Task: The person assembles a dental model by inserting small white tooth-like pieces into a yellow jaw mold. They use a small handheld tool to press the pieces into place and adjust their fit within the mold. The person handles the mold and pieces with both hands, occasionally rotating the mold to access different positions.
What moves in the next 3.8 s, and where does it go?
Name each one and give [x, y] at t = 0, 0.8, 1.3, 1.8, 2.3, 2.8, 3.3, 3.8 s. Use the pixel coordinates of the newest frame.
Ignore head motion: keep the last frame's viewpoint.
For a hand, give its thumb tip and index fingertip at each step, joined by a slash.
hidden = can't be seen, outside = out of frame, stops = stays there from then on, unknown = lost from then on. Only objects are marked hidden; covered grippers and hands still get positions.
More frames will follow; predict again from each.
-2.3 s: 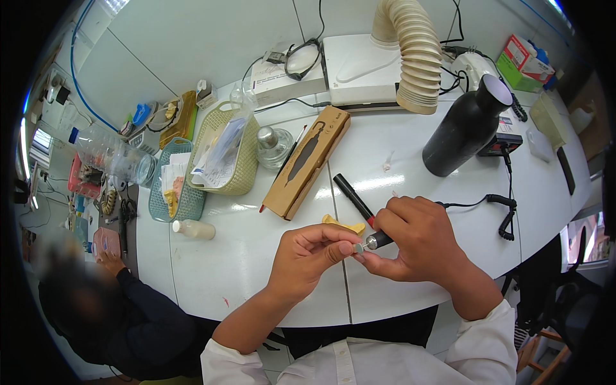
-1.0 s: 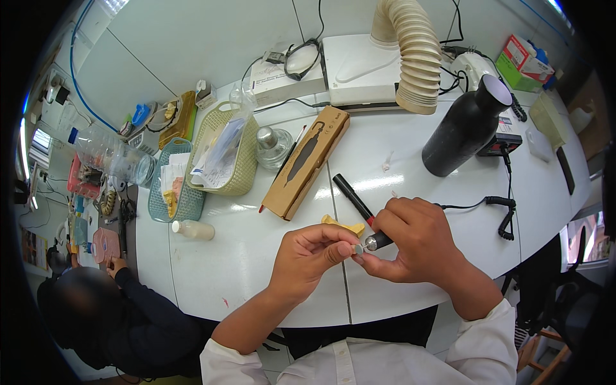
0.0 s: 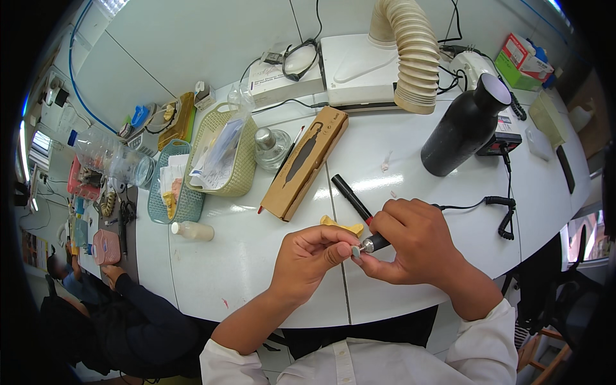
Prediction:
left hand: [344, 248]/[355, 241] [344, 247]/[353, 240] [345, 248]/[354, 239] [346, 249]/[354, 239] [345, 249]/[354, 240] [351, 258]/[352, 247] stops

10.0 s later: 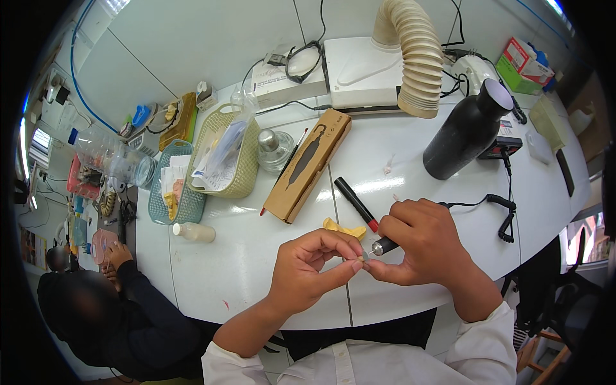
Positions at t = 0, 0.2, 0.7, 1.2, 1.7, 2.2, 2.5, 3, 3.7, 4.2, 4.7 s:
black rotary handpiece: [388, 244] [388, 243] [389, 246] [408, 210] [412, 191] [392, 189] stops
yellow jaw mold: [345, 229] [345, 229] [345, 229] [345, 229] [345, 229] [345, 229] [345, 229] [350, 230] [352, 234] [339, 239] [342, 258]
small white tooth piece: [360, 259] [361, 260] [361, 259] [353, 238] [348, 220] [348, 214] [361, 212] [388, 220] [391, 236] [389, 240] [352, 253]
left hand: [358, 268]/[352, 256] [357, 267]/[352, 257] [357, 268]/[350, 258] [350, 247]/[354, 234] [343, 222]/[345, 216] [344, 216]/[349, 210] [346, 226]/[345, 208] [351, 245]/[340, 210] [354, 252]/[356, 200] [342, 260]/[360, 201] [335, 277]/[363, 205]
right hand: [369, 263]/[395, 240] [368, 263]/[394, 238] [369, 264]/[395, 240] [392, 223]/[407, 211] [403, 204]/[411, 184] [356, 226]/[349, 212] [365, 216]/[355, 205] [387, 228]/[382, 214] [386, 246]/[386, 232] [384, 252]/[379, 237] [354, 260]/[347, 245]

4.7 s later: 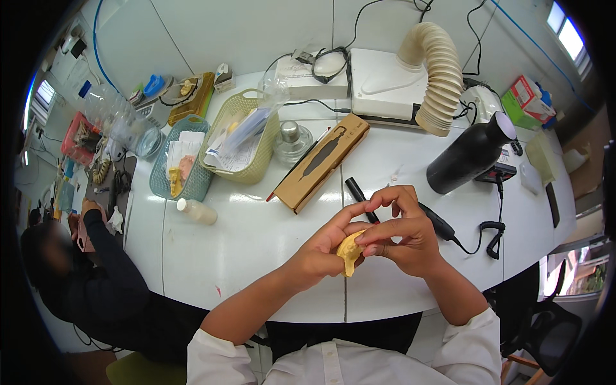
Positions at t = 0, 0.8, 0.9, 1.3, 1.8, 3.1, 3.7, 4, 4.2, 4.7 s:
yellow jaw mold: [349, 252] [350, 252] [349, 253] [350, 254] [351, 248] [350, 241] [339, 242] [344, 240] stops
small white tooth piece: [361, 247] [358, 247] [358, 247] [360, 241] [358, 246] [358, 228] [341, 232] [344, 229] [343, 228] hidden
left hand: [342, 270]/[372, 205] [345, 269]/[372, 206] [347, 269]/[372, 206] [342, 268]/[373, 206] [346, 269]/[371, 205] [343, 261]/[361, 194] [344, 257]/[359, 216] [350, 256]/[354, 214] [350, 254]/[353, 215] [357, 252]/[352, 221]
right hand: [361, 255]/[359, 240] [362, 253]/[358, 238] [361, 256]/[357, 238] [369, 243]/[365, 231] [368, 252]/[366, 243] [366, 244]/[362, 228] [377, 217]/[374, 214] [374, 218]/[383, 221] [376, 224]/[384, 225] [358, 253]/[360, 222]

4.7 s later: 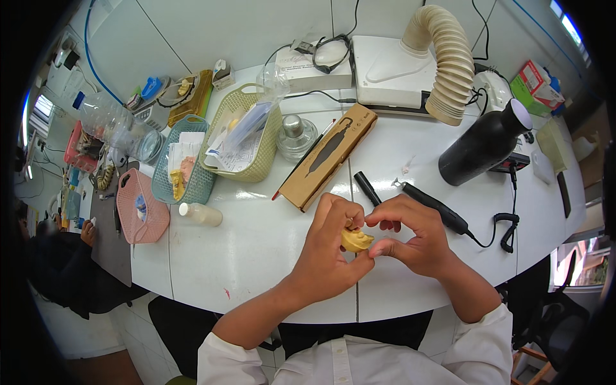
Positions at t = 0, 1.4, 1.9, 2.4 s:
yellow jaw mold: [355, 240] [350, 264] [369, 241] [410, 250]
small white tooth piece: hidden [356, 253] [373, 233] hidden
left hand: [368, 251]/[362, 220] [328, 275]/[366, 212] [349, 251]/[363, 188] [342, 227]/[357, 197]
right hand: [369, 253]/[370, 221] [360, 281]/[365, 249] [372, 266]/[370, 208] [399, 270]/[421, 228]

